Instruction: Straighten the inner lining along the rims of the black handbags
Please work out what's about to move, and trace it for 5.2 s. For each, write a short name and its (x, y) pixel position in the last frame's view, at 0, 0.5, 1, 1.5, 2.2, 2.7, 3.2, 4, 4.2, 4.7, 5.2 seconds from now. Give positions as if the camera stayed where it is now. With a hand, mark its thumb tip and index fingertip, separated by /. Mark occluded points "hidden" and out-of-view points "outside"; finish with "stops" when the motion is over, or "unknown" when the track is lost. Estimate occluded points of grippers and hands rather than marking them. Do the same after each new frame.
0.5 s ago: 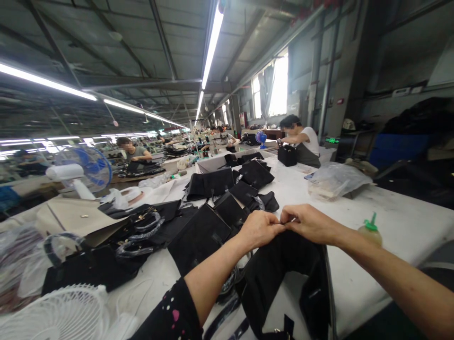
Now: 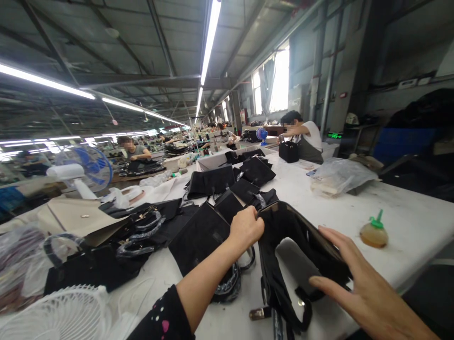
black handbag: (294, 260) (306, 260) (302, 256) (298, 251) (293, 247) (291, 246) (294, 241) (292, 242) (292, 243) (293, 244) (305, 250)
left hand: (257, 219)/(258, 217) (297, 231)/(314, 224) (303, 231)/(295, 224) (290, 206)/(287, 207) (286, 200)/(282, 202) (284, 198)/(279, 201) (284, 199)/(280, 201) (274, 199)/(273, 202) (273, 198)/(273, 201) (276, 201)/(277, 198) (280, 214)/(279, 207)
right hand: (321, 267)/(323, 230) (326, 248)/(327, 230) (331, 242)/(329, 234) (330, 224)/(333, 222) (324, 215)/(324, 211) (321, 209)/(321, 211) (308, 203)/(307, 205) (294, 199)/(296, 203) (293, 200)/(295, 204) (284, 200)/(284, 202) (296, 202)/(298, 207)

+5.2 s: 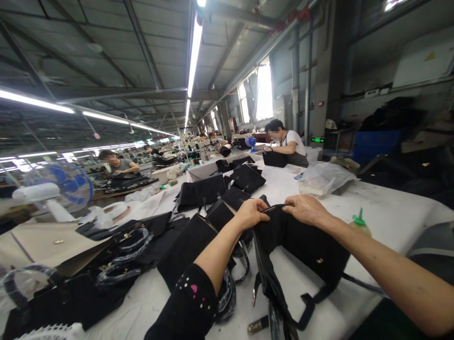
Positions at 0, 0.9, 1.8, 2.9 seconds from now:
left hand: (270, 221)/(269, 213) (262, 218)/(260, 213) (261, 217)/(260, 213) (262, 212)/(259, 213)
right hand: (284, 207)/(287, 211) (277, 210)/(272, 208) (267, 210)/(267, 213) (267, 208)/(266, 210)

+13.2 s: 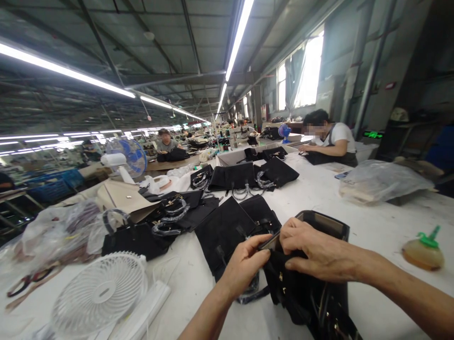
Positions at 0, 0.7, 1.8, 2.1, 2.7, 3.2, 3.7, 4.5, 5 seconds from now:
black handbag: (306, 279) (307, 280) (304, 278) (306, 279) (307, 280) (316, 292) (311, 285) (307, 285) (303, 284)
left hand: (272, 256)/(278, 237) (275, 248)/(280, 235) (272, 239)/(273, 245) (275, 241)/(276, 249) (276, 244)/(277, 252) (299, 244)/(295, 239) (293, 240)/(302, 233) (292, 240)/(299, 229) (293, 238)/(295, 227)
right hand: (292, 264)/(299, 265) (287, 236)/(294, 245) (300, 228)/(305, 237) (305, 221)/(307, 228) (301, 218)/(298, 217) (299, 232)/(299, 236) (306, 223)/(312, 231) (303, 221)/(310, 227) (300, 220)/(304, 225)

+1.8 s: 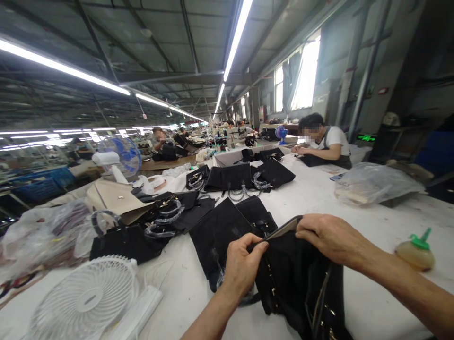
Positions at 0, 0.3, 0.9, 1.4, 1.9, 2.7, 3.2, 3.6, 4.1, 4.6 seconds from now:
black handbag: (299, 281) (301, 283) (302, 284) (311, 296) (306, 288) (302, 289) (298, 288) (305, 291) (309, 297) (315, 292)
left hand: (267, 242)/(268, 248) (270, 244)/(271, 252) (271, 247)/(272, 255) (295, 247)/(290, 241) (288, 242)/(297, 236) (287, 243)/(294, 231) (288, 240)/(291, 229) (290, 232)/(288, 232) (293, 236)/(297, 235) (285, 224)/(283, 229)
right hand: (295, 230)/(300, 239) (300, 223)/(303, 230) (296, 219)/(293, 219) (294, 234)/(294, 238) (301, 225)/(307, 233) (298, 223)/(305, 229) (295, 222)/(299, 227) (305, 226)/(296, 221) (304, 224)/(296, 220) (310, 220)/(307, 214)

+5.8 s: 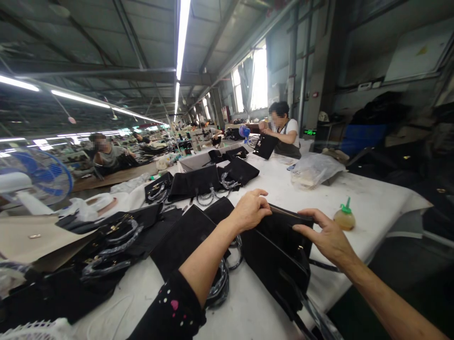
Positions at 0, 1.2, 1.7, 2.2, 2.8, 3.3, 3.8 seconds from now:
left hand: (271, 212)/(269, 214) (271, 204)/(266, 206) (261, 205)/(260, 208) (257, 200)/(256, 202) (253, 217)/(256, 201) (258, 211)/(255, 206) (256, 205)/(253, 207)
right hand: (296, 224)/(299, 215) (287, 206)/(288, 209) (279, 203)/(280, 205) (280, 202)/(281, 205) (281, 208)/(284, 215) stops

